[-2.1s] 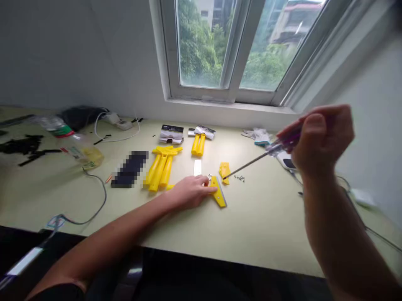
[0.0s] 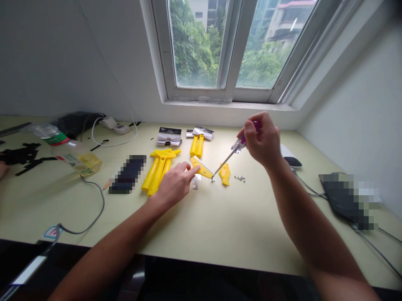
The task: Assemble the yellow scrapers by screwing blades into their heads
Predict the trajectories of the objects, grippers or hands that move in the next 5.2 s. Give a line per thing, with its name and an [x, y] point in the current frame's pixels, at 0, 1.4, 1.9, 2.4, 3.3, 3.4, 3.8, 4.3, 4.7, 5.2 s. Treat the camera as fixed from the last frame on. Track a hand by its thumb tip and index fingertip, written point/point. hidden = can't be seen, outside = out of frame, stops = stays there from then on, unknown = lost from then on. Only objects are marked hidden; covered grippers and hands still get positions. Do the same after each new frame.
purple-handled screwdriver: [236, 148] [238, 146] [238, 146] [239, 144] [244, 143] [245, 143] [257, 143] [254, 144] [257, 143] [263, 143]
yellow scraper body: [186, 176] [194, 205] stops
metal scraper blade: [205, 165] [219, 206] stops
small metal nut: [212, 179] [212, 174] [210, 171] [211, 170] [210, 170] [210, 171] hidden hidden hidden hidden
left hand: [191, 176]/[200, 168] [204, 166]/[209, 165] [201, 159]/[205, 158] [210, 170]/[213, 167] [208, 173]/[211, 174] [208, 173]/[211, 173] [200, 163]/[205, 165] [201, 171]/[204, 175] [206, 170]/[211, 171] [211, 177]/[217, 179]
right hand: [246, 123]/[245, 124] [252, 120]/[250, 119] [253, 119]/[251, 117] [254, 119]/[252, 116] [260, 118]/[256, 111] [262, 117]/[258, 110] [272, 113]/[270, 109] [264, 116]/[264, 115] [270, 114]/[270, 114] [279, 111]/[277, 111]

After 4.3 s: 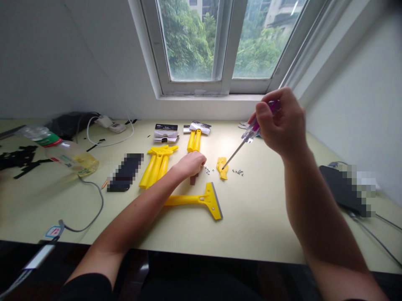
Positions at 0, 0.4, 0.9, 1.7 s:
purple-handled screwdriver: [248, 136] [251, 135] [257, 135] [259, 133]
left hand: [198, 166]/[201, 170] [204, 165]/[209, 165] [208, 172]/[214, 173] [206, 171]/[213, 168]
right hand: [257, 105]/[258, 105] [263, 103]/[264, 103] [272, 99]/[271, 100] [275, 98]/[273, 97]

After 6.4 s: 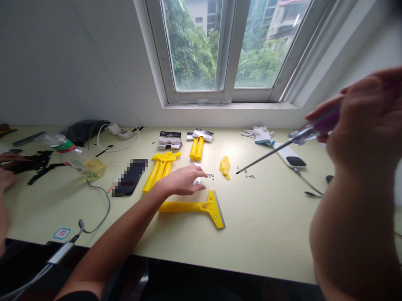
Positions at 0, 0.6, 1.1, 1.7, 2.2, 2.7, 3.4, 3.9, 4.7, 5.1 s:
purple-handled screwdriver: [300, 136] [236, 167] [228, 170] [228, 169] [238, 170] [228, 167] [236, 173] [227, 164] [240, 169] [236, 170]
yellow scraper body: [194, 207] [201, 198] [199, 198] [198, 195] [198, 194] [194, 195] [195, 196] [196, 197] [197, 196] [198, 186]
metal scraper blade: [220, 208] [224, 204] [223, 202] [222, 200] [221, 197] [221, 197] [221, 198] [221, 198] [219, 195] [220, 183]
left hand: [205, 187]/[210, 178] [211, 205]/[220, 198] [212, 205]/[219, 200] [211, 201]/[218, 198] [211, 197]/[216, 195] [211, 197]/[215, 194] [212, 197]/[214, 195] [212, 197]/[214, 194] [211, 201]/[216, 194] [208, 191]/[216, 183]
right hand: [363, 87]/[337, 79] [240, 136]/[237, 137] [227, 138]/[226, 138] [226, 147]/[225, 145] [237, 154]/[228, 149] [238, 124]/[231, 130] [236, 161]/[218, 147] [221, 136]/[222, 130] [246, 122]/[256, 136] [220, 175]/[221, 175]

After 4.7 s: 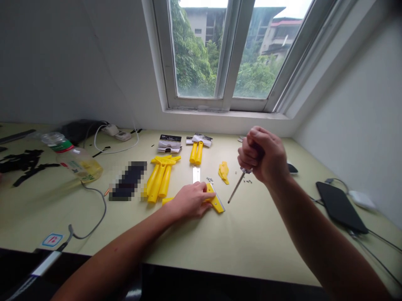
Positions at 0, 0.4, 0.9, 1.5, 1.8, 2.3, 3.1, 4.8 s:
purple-handled screwdriver: [244, 173] [236, 175] [245, 186] [205, 166] [221, 169] [237, 188] [248, 173] [234, 171]
yellow scraper body: [200, 199] [200, 189] [200, 190] [204, 202] [199, 194] [192, 187] [194, 188] [198, 198]
metal scraper blade: [219, 199] [221, 187] [223, 187] [200, 175] [196, 174] stops
left hand: [211, 205]/[215, 198] [208, 195]/[216, 187] [209, 194]/[216, 186] [213, 207]/[221, 202] [209, 198]/[215, 192] [206, 189]/[210, 180] [206, 190]/[211, 182] [212, 199]/[215, 197]
right hand: [250, 131]/[259, 144] [221, 179]/[222, 179] [221, 184]/[220, 184] [202, 175]/[202, 174] [212, 176]/[212, 175] [213, 185]/[211, 178] [218, 158]/[227, 163] [237, 138]/[251, 150]

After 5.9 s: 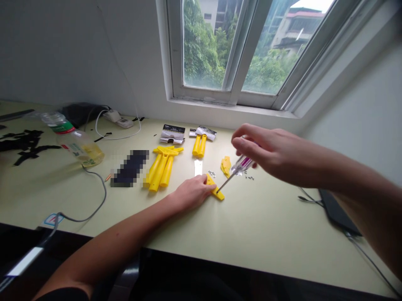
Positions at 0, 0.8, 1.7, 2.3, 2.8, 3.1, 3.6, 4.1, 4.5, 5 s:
purple-handled screwdriver: [238, 168] [237, 161] [258, 161] [271, 147] [281, 149] [315, 142] [317, 146] [264, 188] [255, 195] [264, 191]
yellow scraper body: [198, 191] [198, 190] [199, 189] [203, 196] [203, 201] [203, 201] [203, 201] [193, 183] [191, 183] [189, 179]
yellow clamp plate: hidden hidden hidden hidden hidden hidden hidden [218, 189] [212, 185] [224, 174]
small dark screw: hidden hidden [229, 190] [233, 174] [228, 177] [241, 171] [246, 174] hidden hidden hidden
left hand: [214, 193]/[215, 192] [214, 193]/[216, 192] [213, 193]/[216, 191] [213, 203]/[221, 196] [225, 180]/[225, 181] [236, 181]/[233, 182] [237, 186]/[230, 181] [206, 185]/[203, 179] [203, 178]/[198, 172] [200, 171]/[196, 165]
right hand: [240, 149]/[239, 143] [253, 133]/[259, 129] [259, 130]/[270, 125] [287, 112]/[291, 114] [308, 104]/[302, 105] [336, 107]/[356, 105] [309, 116]/[320, 115] [229, 190]/[234, 192] [221, 194]/[224, 197] [234, 179]/[236, 185]

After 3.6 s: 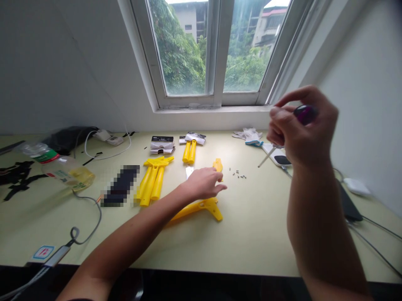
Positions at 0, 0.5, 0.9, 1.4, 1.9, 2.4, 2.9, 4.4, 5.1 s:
purple-handled screwdriver: [281, 140] [253, 186] [246, 195] [254, 189] [237, 167] [236, 171] [243, 194] [245, 171] [252, 168]
yellow scraper body: [193, 208] [179, 192] [178, 192] [175, 188] [177, 189] stops
yellow clamp plate: hidden [206, 194] [201, 191] [213, 177] [218, 166] [218, 169] [225, 170] stops
small metal nut: hidden hidden hidden [206, 198] [206, 198] [206, 198] [207, 197] [203, 183] [203, 183]
left hand: [226, 188]/[220, 183] [194, 192]/[191, 186] [190, 185]/[185, 179] [186, 179]/[182, 172] [188, 180]/[185, 172] [189, 181]/[185, 174] [189, 181]/[185, 174] [188, 180]/[184, 177] [187, 179]/[182, 176]
right hand: [269, 113]/[278, 111] [220, 193]/[225, 194] [213, 198]/[217, 201] [224, 180]/[227, 186] [227, 166]/[223, 161] [223, 169]/[223, 169] [210, 193]/[214, 196] [226, 182]/[221, 168] [226, 180]/[221, 165]

